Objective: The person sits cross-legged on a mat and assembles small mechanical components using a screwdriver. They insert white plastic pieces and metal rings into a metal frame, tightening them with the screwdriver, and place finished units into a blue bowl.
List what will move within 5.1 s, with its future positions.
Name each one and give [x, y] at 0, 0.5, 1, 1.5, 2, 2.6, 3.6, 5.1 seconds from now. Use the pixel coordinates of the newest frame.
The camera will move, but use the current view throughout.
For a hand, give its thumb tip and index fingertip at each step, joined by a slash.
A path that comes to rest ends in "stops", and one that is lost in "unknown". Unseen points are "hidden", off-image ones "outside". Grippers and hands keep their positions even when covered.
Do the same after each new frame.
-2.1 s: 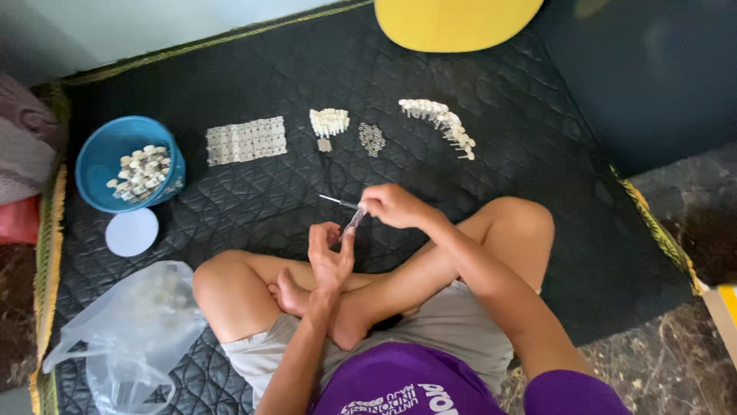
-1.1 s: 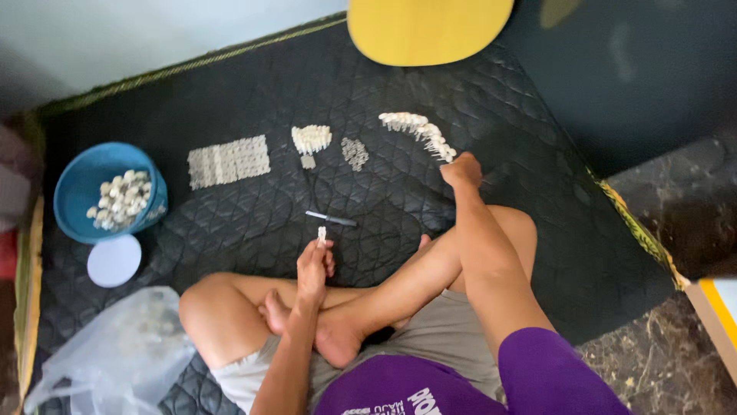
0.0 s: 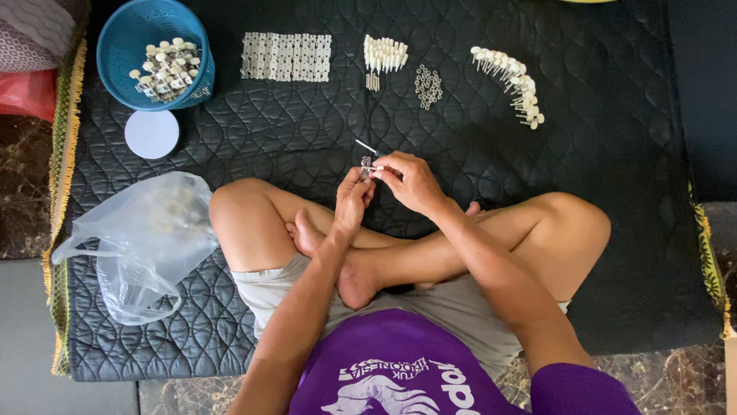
white-knobbed tuning key: [375, 168] [375, 171] [369, 178] [375, 181] [370, 179] [372, 182] [374, 178] [358, 156]
left hand: [368, 181]/[375, 179] [369, 184]/[374, 182] [351, 175]/[373, 193] [363, 176]/[372, 199] [355, 174]/[364, 198] [359, 178]/[370, 199] [362, 172]/[372, 191] [358, 169]/[370, 169]
right hand: [373, 172]/[370, 165] [374, 173]/[371, 169] [371, 181]/[372, 184] [376, 187]/[376, 187] [369, 188]/[370, 180] [378, 184]/[374, 193] [376, 174]/[374, 189] [371, 95]/[373, 74]

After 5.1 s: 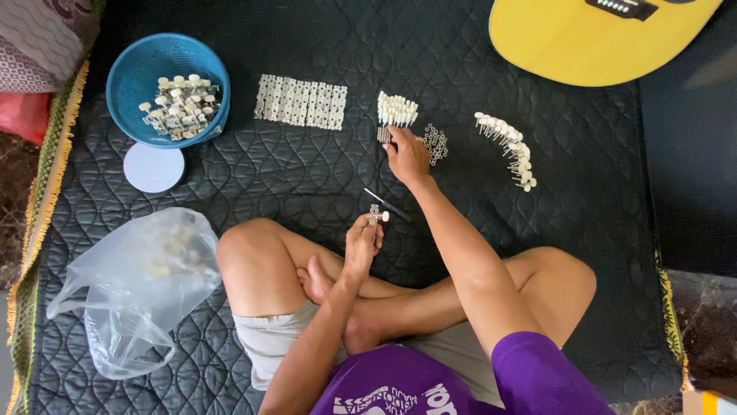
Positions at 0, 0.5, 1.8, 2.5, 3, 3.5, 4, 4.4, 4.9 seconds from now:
metal tuner mounting plate: [373, 217] [373, 215] [382, 227] [386, 240] [384, 224] stops
white-knobbed tuning key: [382, 216] [381, 215] [391, 227] [396, 233] [394, 223] [397, 222] [395, 222] stops
small metal post: [388, 136] [389, 139] [384, 230] [389, 230] hidden hidden hidden hidden hidden
small metal gear ring: hidden hidden hidden hidden hidden [433, 162] [433, 162] [434, 165] [400, 195]
left hand: [373, 221]/[384, 221] [373, 220]/[383, 222] [381, 229]/[383, 224] [391, 238]/[395, 229] [386, 229]/[388, 218] [387, 225]/[390, 215] [384, 226]/[388, 215] stops
right hand: [385, 146]/[389, 127] [387, 148]/[389, 134] [385, 224]/[382, 218] [388, 234]/[387, 227] [439, 182]/[434, 178] [434, 161]/[439, 161] [435, 166]/[438, 167] [432, 167]/[437, 165] [399, 196]/[398, 191]

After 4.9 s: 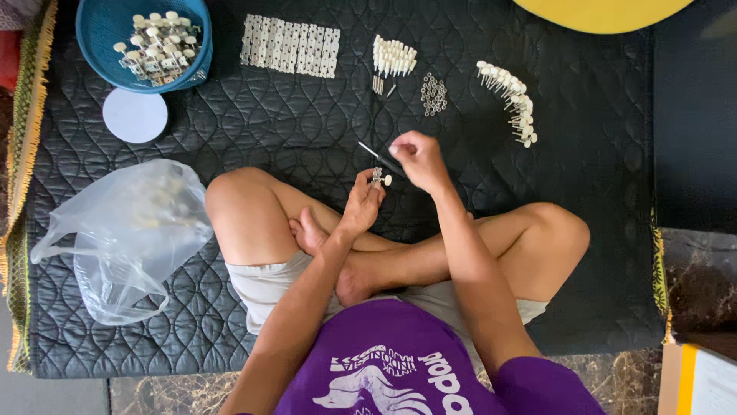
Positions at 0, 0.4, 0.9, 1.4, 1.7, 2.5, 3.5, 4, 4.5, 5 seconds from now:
black-handled screwdriver: [381, 158] [381, 158] [381, 158] [381, 158] [381, 158] [381, 158] [401, 183] stops
small metal gear ring: [394, 149] [379, 172] [378, 174] stops
right hand: [393, 150]/[392, 144] [384, 174]/[380, 170] [383, 175]/[379, 173] [383, 176]/[379, 174] [383, 177]/[380, 175] [389, 167]/[385, 164] [402, 192]/[400, 181] stops

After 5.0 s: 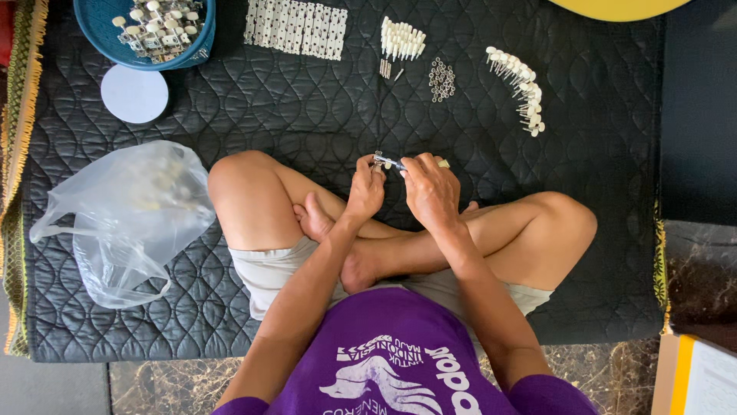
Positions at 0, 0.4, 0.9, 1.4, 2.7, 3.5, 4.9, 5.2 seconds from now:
right hand: [405, 173]/[404, 163] [409, 175]/[406, 164] [410, 176]/[407, 167] [409, 176]/[406, 166] [409, 181]/[405, 174] [407, 180]/[409, 173] [406, 184]/[412, 173] [406, 186]/[418, 170]

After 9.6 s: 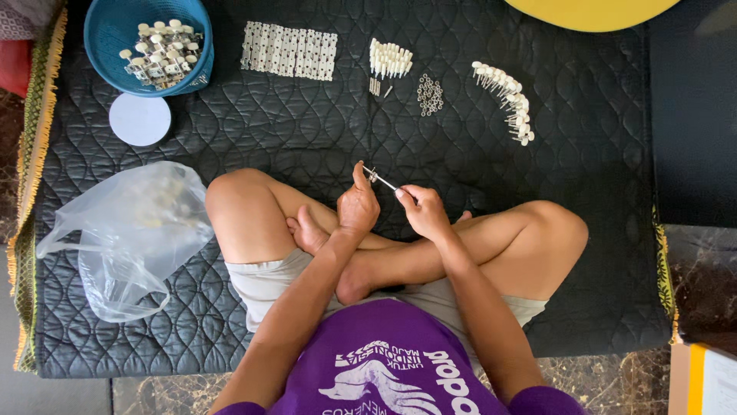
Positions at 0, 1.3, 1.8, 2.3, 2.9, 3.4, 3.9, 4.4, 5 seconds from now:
metal tuner mounting plate: [372, 176] [357, 178] [357, 167] [363, 172] [370, 169] [373, 169] [379, 172] [375, 176] [369, 176]
white-knobbed tuning key: [374, 176] [364, 162] [367, 162] [373, 160] [380, 156] [383, 160] [391, 165] [385, 170] [380, 173]
white-knobbed tuning key: [529, 136] [529, 136] [529, 136] [529, 136] [531, 133] [397, 169] [387, 179] [382, 187] [377, 188]
small metal gear ring: [374, 175] [354, 162] [359, 160] [364, 159] [371, 156] [374, 158] [382, 162] [377, 167] [371, 169]
left hand: [369, 186]/[358, 161] [357, 170]/[356, 151] [360, 168]/[362, 167] [365, 172]/[369, 163] [374, 179]/[376, 159] [375, 178]/[380, 165] [377, 183]/[385, 170] [369, 182]/[378, 182] [364, 184]/[376, 185]
right hand: [399, 193]/[398, 191] [390, 107]/[385, 93] [472, 100]/[472, 93] [532, 135]/[545, 130] [536, 133]/[540, 129] [403, 174]/[401, 162] [389, 184]/[388, 174] [382, 188]/[378, 182] [379, 189]/[374, 186]

